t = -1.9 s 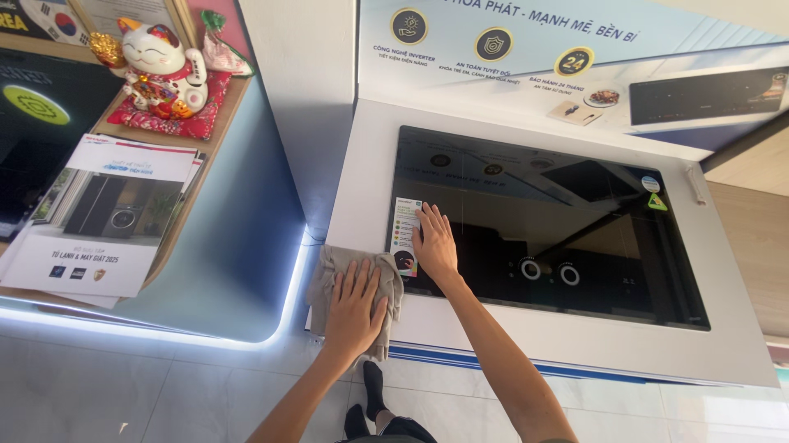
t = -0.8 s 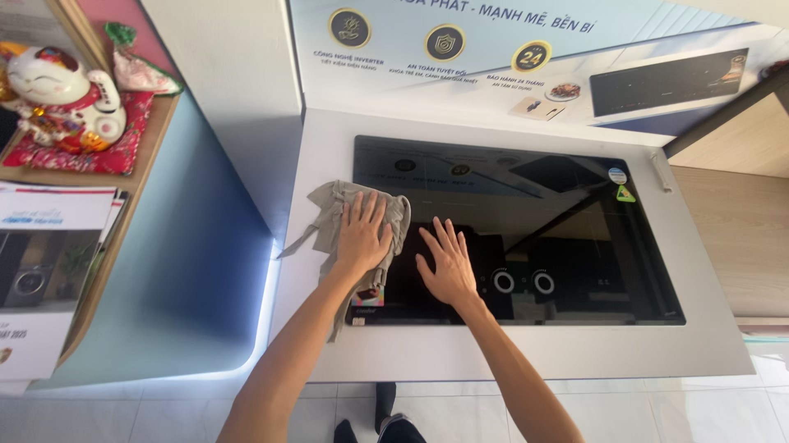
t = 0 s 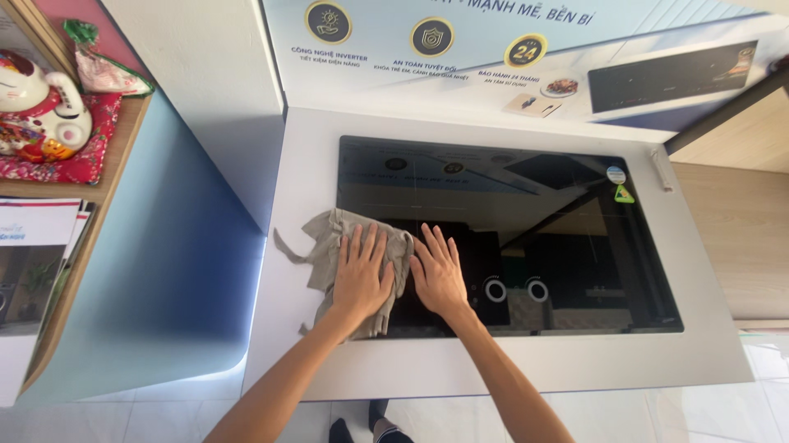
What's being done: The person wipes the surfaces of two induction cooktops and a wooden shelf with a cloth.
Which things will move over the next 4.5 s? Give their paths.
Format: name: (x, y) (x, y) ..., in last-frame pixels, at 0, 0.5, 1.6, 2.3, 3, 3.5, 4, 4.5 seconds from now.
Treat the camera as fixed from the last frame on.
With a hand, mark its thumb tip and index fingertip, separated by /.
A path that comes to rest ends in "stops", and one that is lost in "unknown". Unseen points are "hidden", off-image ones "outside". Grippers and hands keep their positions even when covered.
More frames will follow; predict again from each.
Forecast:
grey cloth: (357, 268) (368, 193) (360, 193) (370, 238) (387, 264) (390, 201) (377, 234) (389, 187)
left hand: (389, 266)/(381, 234) (396, 190)/(389, 165) (385, 188)/(374, 163) (401, 231)/(392, 204) (420, 274)/(414, 239) (415, 201)/(408, 172) (409, 241)/(404, 209) (416, 191)/(411, 163)
right hand: (412, 259)/(414, 237) (405, 261)/(414, 234) (406, 256)/(412, 231) (409, 253)/(419, 226) (421, 245)/(423, 230) (421, 249)/(424, 232) (426, 235)/(428, 220) (416, 240)/(418, 226)

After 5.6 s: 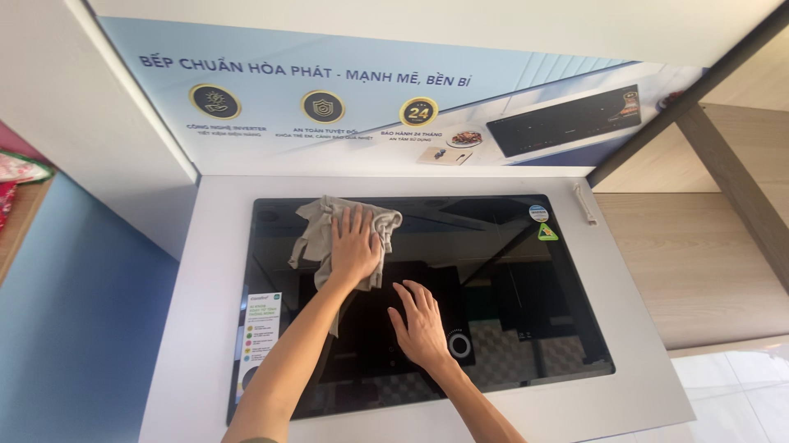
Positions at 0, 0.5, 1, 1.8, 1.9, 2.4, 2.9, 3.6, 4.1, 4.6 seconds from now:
grey cloth: (349, 241) (346, 334) (358, 240) (360, 336) (360, 315) (361, 240) (366, 352) (373, 247) (374, 323) (380, 256)
left hand: (376, 236)/(368, 212) (383, 340)/(372, 305) (387, 232)/(376, 206) (399, 335)/(387, 302) (394, 310)/(384, 281) (388, 236)/(377, 213) (404, 350)/(388, 318) (402, 243)/(390, 220) (409, 321)/(398, 290) (407, 256)/(396, 232)
right hand: (392, 309)/(398, 284) (396, 307)/(398, 287) (394, 305)/(397, 285) (400, 315)/(399, 297) (400, 315)/(401, 291) (400, 309)/(407, 282) (414, 306)/(413, 286) (413, 299)/(418, 276) (419, 299)/(422, 277) (433, 285)/(432, 269)

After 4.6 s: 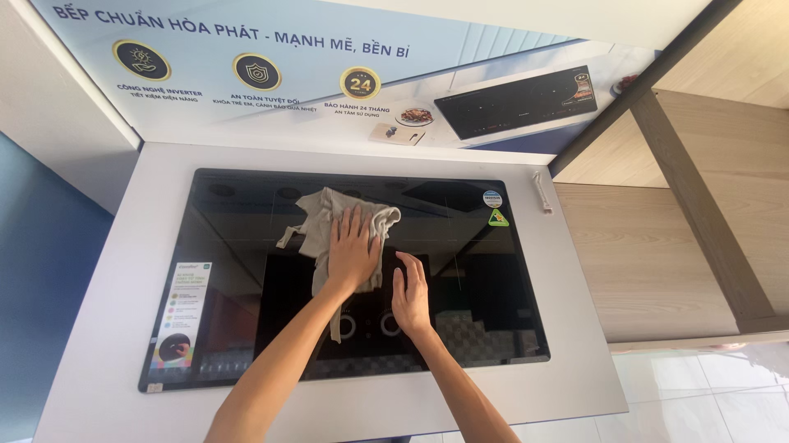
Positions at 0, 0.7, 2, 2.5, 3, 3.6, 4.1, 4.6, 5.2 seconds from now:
grey cloth: (349, 236) (374, 244) (383, 219) (377, 312) (382, 230) (386, 302) (400, 246) (404, 305) (417, 225)
left hand: (377, 238)/(368, 212) (406, 244)/(397, 218) (415, 218)/(403, 195) (413, 310)/(398, 280) (412, 225)/(400, 204) (421, 301)/(409, 272) (429, 248)/(418, 225) (440, 306)/(429, 277) (445, 224)/(434, 203)
right hand: (397, 269)/(398, 252) (425, 288)/(426, 268) (425, 287)/(429, 262) (430, 283)/(429, 265) (433, 275)/(433, 258) (441, 275)/(438, 258) (440, 271)/(441, 252) (449, 269)/(450, 252) (442, 275)/(450, 248)

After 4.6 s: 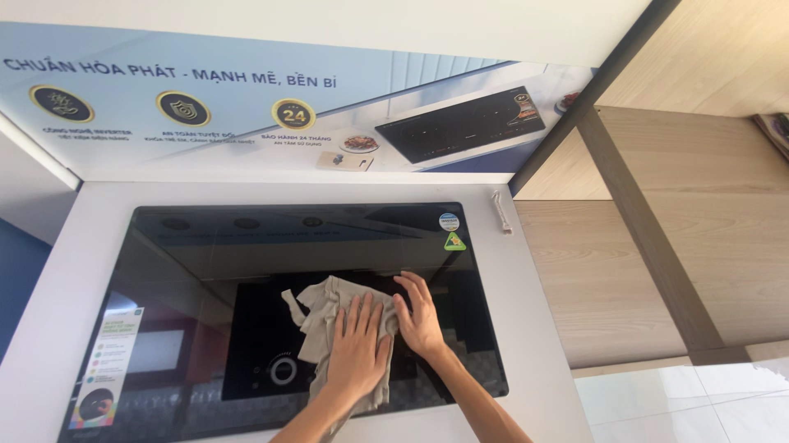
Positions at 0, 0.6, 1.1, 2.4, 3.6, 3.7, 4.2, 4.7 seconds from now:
grey cloth: (349, 337) (369, 248) (369, 321) (382, 320) (403, 350) (403, 359) (400, 293) (417, 247)
left hand: (388, 337)/(377, 305) (398, 246)/(388, 223) (406, 320)/(392, 290) (416, 317)/(405, 287) (446, 358)/(432, 321) (445, 370)/(431, 333) (431, 290)/(418, 260) (446, 244)/(434, 220)
right hand: (397, 298)/(399, 278) (391, 303)/(400, 274) (402, 299)/(403, 277) (430, 284)/(431, 266) (440, 288)/(437, 279) (444, 286)/(439, 277) (443, 287)/(443, 272) (443, 285)/(454, 264)

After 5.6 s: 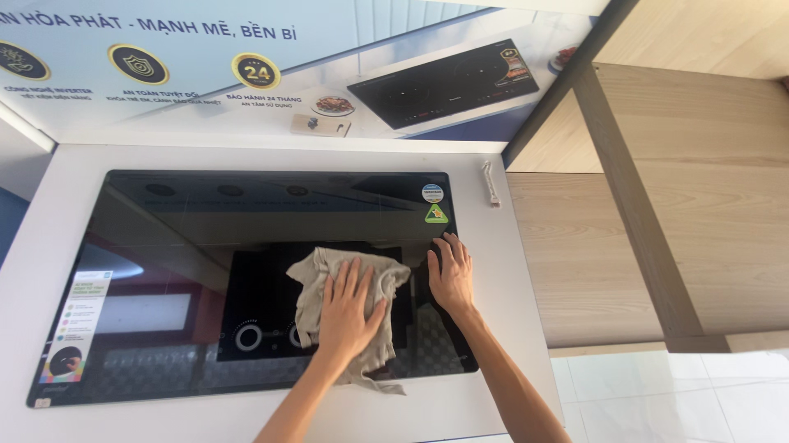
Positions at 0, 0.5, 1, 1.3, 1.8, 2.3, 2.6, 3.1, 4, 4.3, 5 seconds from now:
grey cloth: (349, 308) (395, 293) (368, 325) (367, 293) (369, 314) (427, 329) (441, 354) (362, 361) (335, 363) (339, 360) (197, 382)
left hand: (384, 302)/(370, 269) (432, 296)/(416, 264) (406, 328)/(392, 291) (406, 284)/(386, 255) (408, 322)/(395, 285) (473, 334)/(457, 301) (479, 369)/(464, 333) (410, 372)/(393, 331) (390, 390)/(371, 335) (392, 392)/(375, 332) (240, 406)/(225, 350)
right hand: (431, 254)/(437, 241) (442, 249)/(442, 238) (430, 258)/(429, 251) (427, 261)/(428, 252) (441, 257)/(440, 250) (439, 272)/(438, 258) (424, 301)/(425, 281) (394, 316)/(395, 298) (351, 316)/(348, 298) (373, 309)/(372, 291) (292, 342)/(294, 321)

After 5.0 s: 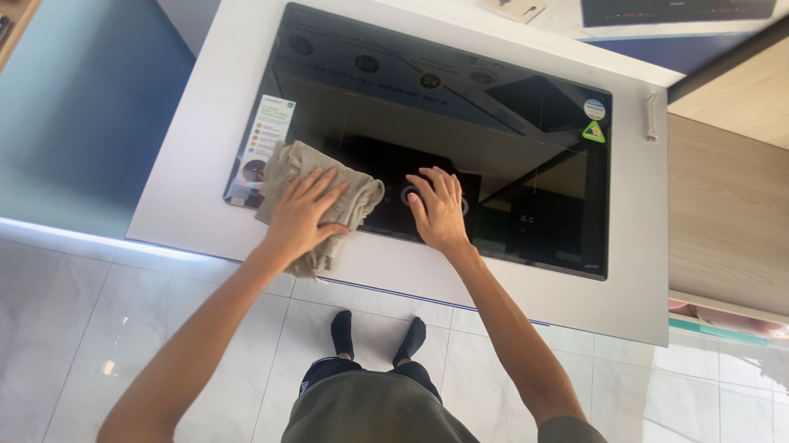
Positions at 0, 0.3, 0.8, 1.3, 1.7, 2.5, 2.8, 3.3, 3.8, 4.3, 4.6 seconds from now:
grey cloth: (316, 202) (242, 192) (270, 205) (209, 201) (178, 203) (274, 242) (252, 237) (275, 244) (260, 250) (245, 244) (253, 249)
left hand: (349, 235)/(344, 182) (281, 218)/(274, 171) (313, 221)/(295, 177) (258, 200)/(230, 163) (224, 203)/(199, 169) (287, 266)/(286, 248) (191, 218)/(194, 210) (180, 211)/(176, 200) (174, 217)/(178, 205) (178, 214)/(183, 206) (186, 215)/(186, 206)
right hand: (411, 195)/(411, 177) (410, 190)/(411, 174) (396, 191)/(401, 173) (358, 193)/(355, 174) (265, 210)/(258, 180) (273, 248)/(263, 230) (219, 278)/(205, 229) (253, 283)/(259, 222) (233, 267)/(253, 218) (221, 269)/(212, 227) (234, 267)/(230, 229)

